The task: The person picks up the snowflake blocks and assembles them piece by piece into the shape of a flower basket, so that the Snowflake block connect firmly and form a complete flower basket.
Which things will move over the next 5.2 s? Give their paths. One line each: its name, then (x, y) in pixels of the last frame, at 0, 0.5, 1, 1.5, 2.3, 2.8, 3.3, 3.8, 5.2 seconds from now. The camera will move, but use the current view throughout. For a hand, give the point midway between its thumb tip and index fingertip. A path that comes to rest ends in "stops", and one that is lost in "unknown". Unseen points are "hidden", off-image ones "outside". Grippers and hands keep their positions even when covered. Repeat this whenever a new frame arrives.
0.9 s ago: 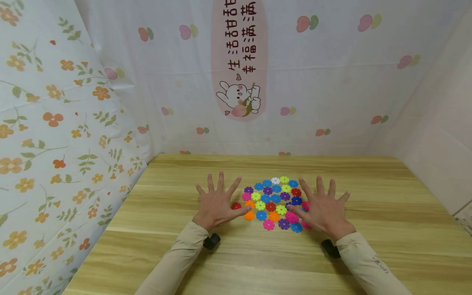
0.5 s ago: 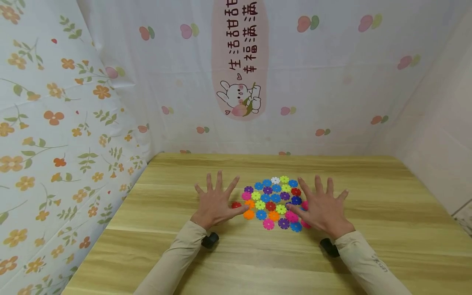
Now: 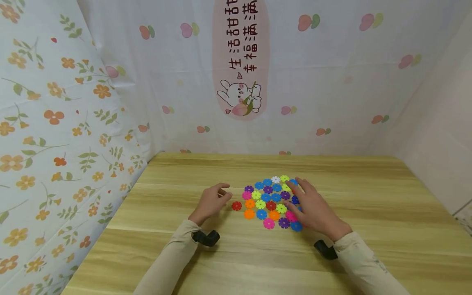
red snowflake block: (237, 206) (237, 206) (238, 205) (238, 206) (239, 201) (246, 201) (251, 203) (258, 204) (259, 205)
pink snowflake block: (269, 223) (269, 223) (269, 223) (269, 223) (269, 221) (268, 219) (269, 213) (269, 203) (263, 201)
left hand: (233, 191) (237, 202) (240, 206) (239, 210) (243, 201) (247, 200) (254, 200) (260, 200) (262, 201)
right hand: (289, 195) (281, 207) (274, 221) (272, 226) (272, 222) (270, 220) (271, 213) (270, 202) (269, 201)

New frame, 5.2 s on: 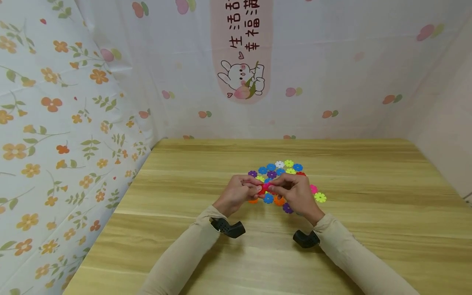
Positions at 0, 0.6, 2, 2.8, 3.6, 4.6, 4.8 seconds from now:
pink snowflake block: hidden hidden (295, 199) (276, 188) (274, 187) (273, 190) (270, 190)
right hand: (273, 187) (274, 186) (296, 200) (282, 188) (278, 186) (283, 186) (290, 189)

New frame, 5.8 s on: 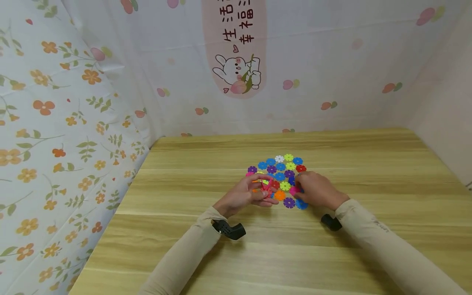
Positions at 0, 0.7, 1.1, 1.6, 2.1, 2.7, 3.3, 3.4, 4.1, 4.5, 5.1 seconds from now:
pink snowflake block: (294, 191) (289, 186) (279, 182) (277, 182) stops
right hand: (299, 194) (291, 187) (285, 183) (282, 184) (281, 184) stops

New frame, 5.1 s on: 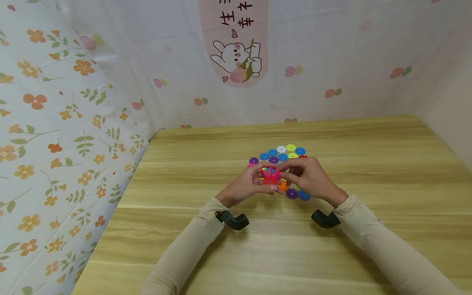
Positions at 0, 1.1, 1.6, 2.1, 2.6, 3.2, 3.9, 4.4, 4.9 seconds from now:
pink snowflake block: (314, 193) (314, 193) (314, 189) (314, 188) (302, 184) (288, 175) (281, 177) (279, 175) (284, 172)
right hand: (281, 176) (303, 184) (315, 194) (317, 190) (308, 186) (295, 177) (287, 179) (284, 178) (290, 175)

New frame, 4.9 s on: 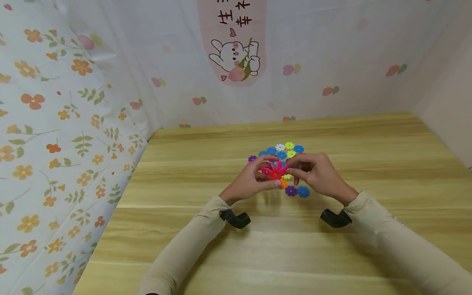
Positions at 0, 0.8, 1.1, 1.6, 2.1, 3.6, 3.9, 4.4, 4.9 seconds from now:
red snowflake block: (275, 175) (261, 160) (253, 159) (251, 161) (252, 163) (265, 167) (266, 167) (271, 169) (273, 170)
pink snowflake block: (283, 170) (271, 155) (262, 153) (260, 156) (260, 157) hidden hidden hidden hidden
pink snowflake block: (313, 169) (313, 169) (313, 169) (314, 170) (313, 169) (294, 166) (288, 166) (279, 165) (279, 166)
left hand: (282, 171) (276, 157) (267, 156) (264, 159) (265, 159) (272, 164) (274, 164) (278, 166) (282, 165)
right hand: (289, 173) (287, 156) (293, 155) (314, 166) (314, 168) (299, 166) (291, 168) (286, 167) (286, 167)

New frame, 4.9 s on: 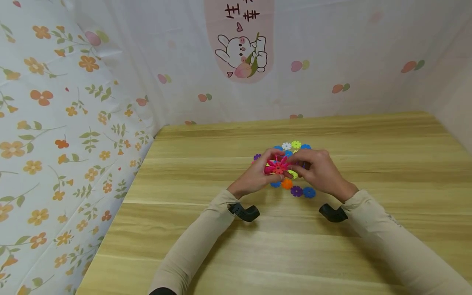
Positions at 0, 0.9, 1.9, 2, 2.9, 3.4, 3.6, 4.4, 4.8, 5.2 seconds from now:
red snowflake block: (279, 170) (266, 167) (240, 158) (242, 158) (248, 161) (254, 163) (257, 162) (268, 163) (272, 164) (274, 164)
pink snowflake block: (285, 166) (271, 162) (246, 152) (248, 151) (255, 154) (261, 156) (264, 156) hidden hidden hidden
pink snowflake block: hidden hidden (256, 164) (257, 163) (267, 164) (276, 158) (275, 159) (276, 160) (281, 162) (283, 162)
left hand: (288, 165) (275, 162) (248, 153) (249, 153) (257, 156) (265, 158) (268, 157) (278, 159) (282, 159) (284, 159)
right hand: (292, 166) (276, 163) (260, 162) (257, 163) (269, 163) (281, 159) (281, 160) (284, 162) stops

